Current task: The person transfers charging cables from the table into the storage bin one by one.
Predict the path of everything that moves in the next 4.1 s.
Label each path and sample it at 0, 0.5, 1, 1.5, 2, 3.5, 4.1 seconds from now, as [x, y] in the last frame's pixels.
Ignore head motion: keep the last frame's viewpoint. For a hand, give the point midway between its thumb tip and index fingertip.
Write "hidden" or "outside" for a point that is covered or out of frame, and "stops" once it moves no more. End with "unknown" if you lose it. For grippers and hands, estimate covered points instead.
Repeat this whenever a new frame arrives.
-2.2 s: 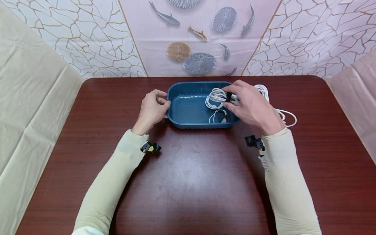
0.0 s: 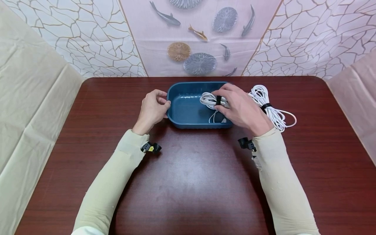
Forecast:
small white cable bundle with black strap: [218, 101] [215, 101] [211, 102] [209, 103] [206, 104] [199, 107] [198, 109]
right hand: [216, 101] [213, 102] [210, 103] [208, 104] [205, 106] [198, 108] [197, 109]

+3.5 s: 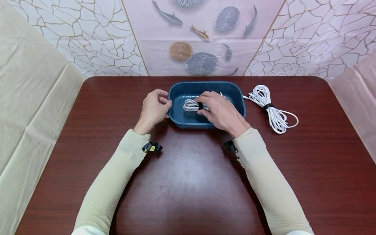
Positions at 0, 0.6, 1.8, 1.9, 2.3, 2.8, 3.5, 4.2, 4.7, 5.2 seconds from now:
small white cable bundle with black strap: [200, 106] [199, 108] [198, 110] [198, 110] stops

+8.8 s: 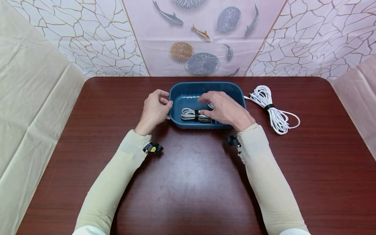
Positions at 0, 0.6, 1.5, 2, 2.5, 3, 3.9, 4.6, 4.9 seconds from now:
right hand: [203, 108] [206, 105] [211, 103] [214, 101] [218, 99] [222, 100] [229, 97] [234, 97] [236, 96]

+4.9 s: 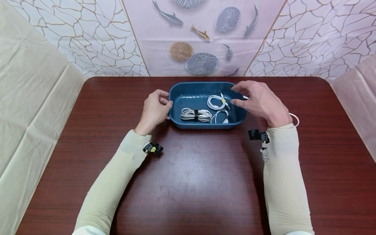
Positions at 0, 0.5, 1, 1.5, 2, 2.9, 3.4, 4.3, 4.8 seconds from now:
right hand: [235, 96] [238, 96] [241, 95] [244, 95] [247, 94] [253, 94] [257, 95] [264, 98] [267, 99]

